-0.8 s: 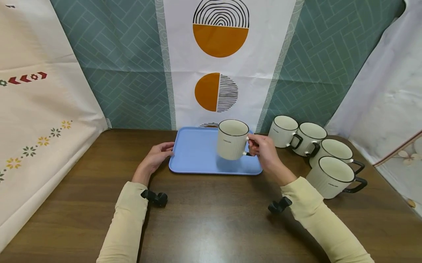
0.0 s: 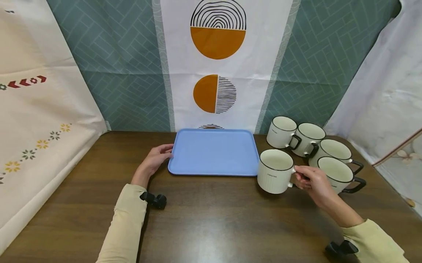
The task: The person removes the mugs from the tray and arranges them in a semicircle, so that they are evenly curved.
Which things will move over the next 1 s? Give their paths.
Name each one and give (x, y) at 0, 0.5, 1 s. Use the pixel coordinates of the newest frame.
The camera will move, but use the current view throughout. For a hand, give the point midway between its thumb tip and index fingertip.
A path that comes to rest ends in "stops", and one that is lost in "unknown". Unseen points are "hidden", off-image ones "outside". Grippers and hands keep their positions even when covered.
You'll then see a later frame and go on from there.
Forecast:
white enamel mug with black rim: (275, 172) (286, 182) hidden
right hand: (294, 173) (308, 191) unknown

